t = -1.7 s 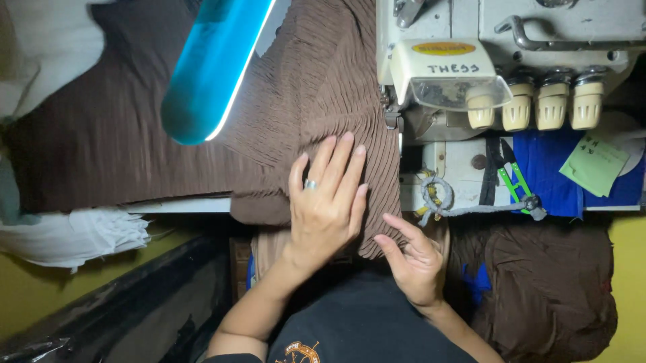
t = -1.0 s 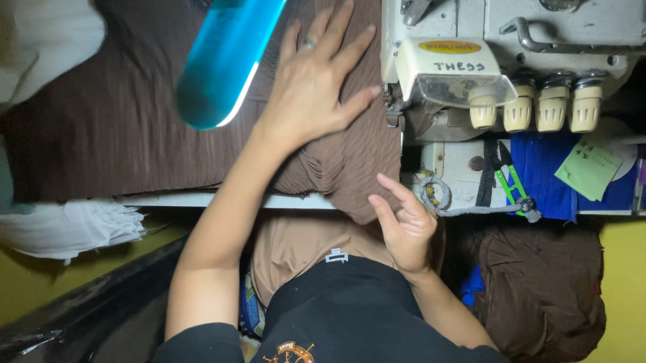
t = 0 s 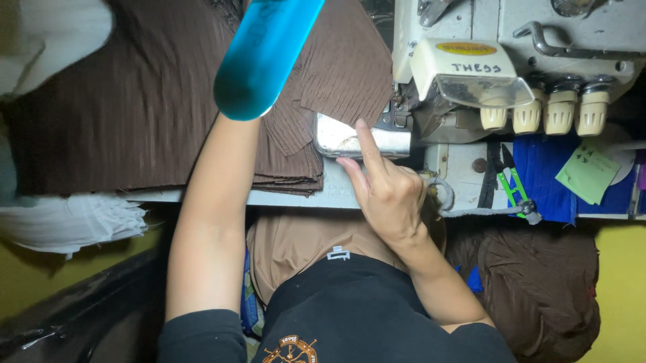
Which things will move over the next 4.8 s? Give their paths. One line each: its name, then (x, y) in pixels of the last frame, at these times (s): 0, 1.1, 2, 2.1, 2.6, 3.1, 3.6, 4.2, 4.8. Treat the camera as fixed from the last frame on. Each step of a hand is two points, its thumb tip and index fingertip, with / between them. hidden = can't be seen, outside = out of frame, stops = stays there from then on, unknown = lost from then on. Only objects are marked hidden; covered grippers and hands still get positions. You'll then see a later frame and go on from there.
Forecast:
brown pleated garment piece: (341, 71) (320, 93) (323, 122) (320, 120) (286, 135) (287, 114) (289, 120) (292, 118) (305, 141)
left hand: (366, 32)/outside (389, 158)/(408, 125) (27, 21)/outside (127, 34)/(113, 6) (395, 134)/(362, 117) (375, 122)/(376, 119) (407, 143)/(391, 132) (403, 110)/(378, 104) (362, 104)/(350, 102)
right hand: (342, 160)/(361, 124) (392, 182)/(398, 174) (380, 166)/(378, 173) (376, 167)/(376, 172) (383, 172)/(384, 170) (384, 175)/(387, 166) (411, 168)/(388, 158) (400, 190)/(381, 171) (361, 173)/(370, 181)

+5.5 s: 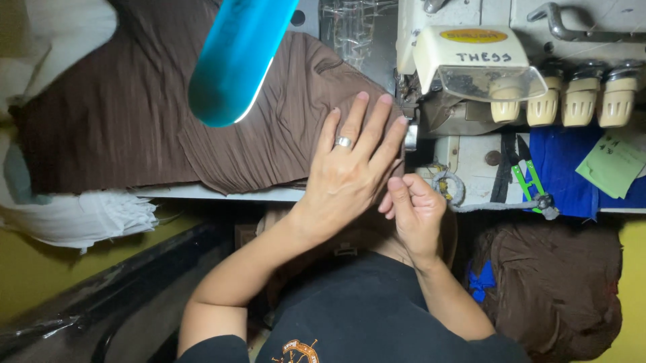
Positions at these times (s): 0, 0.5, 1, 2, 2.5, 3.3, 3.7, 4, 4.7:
brown pleated garment piece: (288, 116) (288, 117) (265, 109) (254, 113) (197, 63) (178, 110) (223, 154) (288, 191) (381, 179)
green thread snips: (527, 174) (527, 174) (522, 187) (390, 112) (526, 187) (524, 174) stops
left hand: (398, 151)/(404, 121) (392, 140)/(376, 125) (379, 42)/(386, 8) (317, 69)/(312, 79) (36, 71)/outside (239, 181)/(245, 184) (299, 255)/(316, 228) (364, 132)/(349, 132) (392, 153)/(402, 112)
right hand: (392, 180)/(387, 201) (405, 155)/(399, 183) (507, 167)/(511, 163) (397, 136)/(397, 118) (521, 195)/(544, 177) (413, 245)/(472, 194) (397, 247)/(449, 178) (347, 253)/(338, 234) (398, 215)/(391, 211)

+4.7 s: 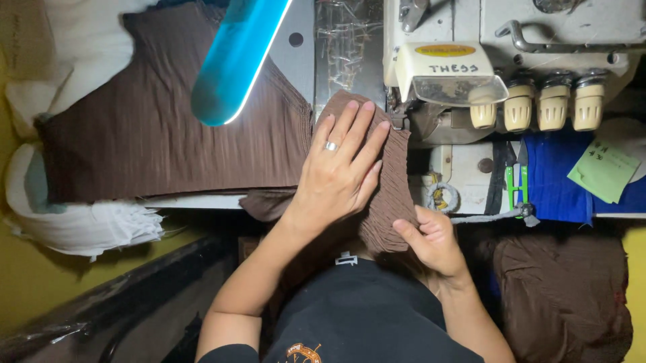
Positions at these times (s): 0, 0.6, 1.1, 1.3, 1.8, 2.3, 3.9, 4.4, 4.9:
brown pleated garment piece: (373, 187) (370, 181) (360, 146) (356, 128) (359, 115) (356, 139) (344, 109) (330, 89) (319, 110)
left hand: (381, 162)/(388, 124) (387, 113)/(381, 62) (375, 24)/(367, 4) unknown
right hand: (392, 222)/(385, 219) (393, 239)/(412, 258) (386, 235)/(404, 254) (393, 215)/(376, 212) (392, 207)/(381, 195) (378, 229)/(377, 217) (386, 167)/(384, 149) (339, 167)/(356, 131) (373, 176)/(368, 169)

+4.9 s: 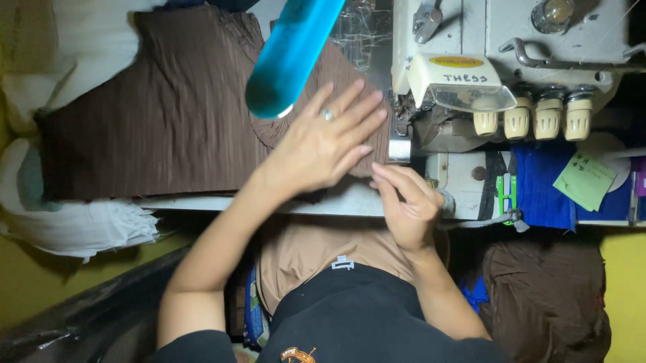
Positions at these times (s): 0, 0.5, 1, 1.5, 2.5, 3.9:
brown pleated garment piece: (328, 111) (322, 111) (339, 138) (318, 129) (315, 127) (311, 127)
left hand: (370, 149)/(385, 116) (388, 168)/(403, 138) (312, 92)/(291, 77) (187, 88)/(188, 70) (386, 152)/(388, 149) (365, 155)/(374, 140)
right hand: (378, 176)/(375, 169) (401, 191)/(409, 171) (382, 177)/(385, 159) (376, 180)/(380, 162) (374, 189)/(388, 180) (393, 190)/(387, 174)

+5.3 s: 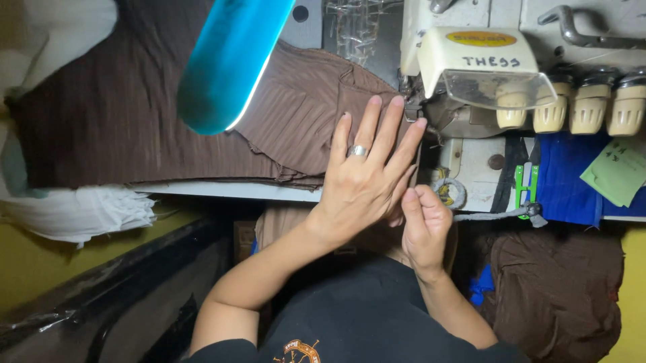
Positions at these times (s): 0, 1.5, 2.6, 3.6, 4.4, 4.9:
brown pleated garment piece: (308, 116) (326, 73) (313, 79) (327, 150) (302, 222) (165, 22)
green thread snips: (526, 180) (505, 200) (391, 120) (529, 171) stops
left hand: (411, 162)/(422, 121) (316, 53)/(307, 71) (319, 80)/(305, 90) (377, 288)/(386, 258) (109, 229)/(85, 240) outside
right hand: (408, 190)/(398, 212) (518, 216)/(520, 193) (391, 141)/(397, 121) (394, 260)/(402, 244) (436, 283)/(413, 259) (298, 124)/(239, 120)

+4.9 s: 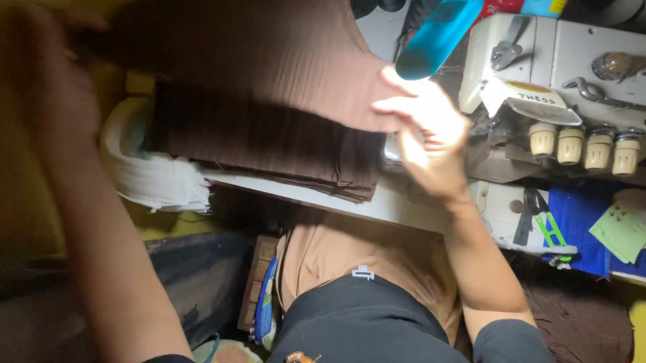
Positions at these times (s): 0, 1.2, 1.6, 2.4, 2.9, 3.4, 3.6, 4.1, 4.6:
brown pleated garment piece: (262, 61) (247, 113) stops
brown pleated garment piece: hidden (579, 318) (573, 334) (453, 253) (376, 260) (397, 169) (384, 162) (389, 175) (401, 170)
left hand: (52, 40)/(75, 34) (424, 278)/(423, 274) (441, 293)/(436, 289) (453, 254)/(456, 244) (309, 268)/(299, 256) (456, 123)/(472, 78) (443, 158)/(451, 137) (431, 155)/(444, 134) (453, 142)/(446, 132)
right hand: (407, 121)/(378, 107) (572, 339)/(572, 334) (529, 303)/(527, 298) (475, 244)/(468, 233) (443, 255)/(442, 254) (428, 234)/(427, 234) (411, 259)/(411, 263) (402, 267)/(426, 276) (406, 264)/(414, 272)

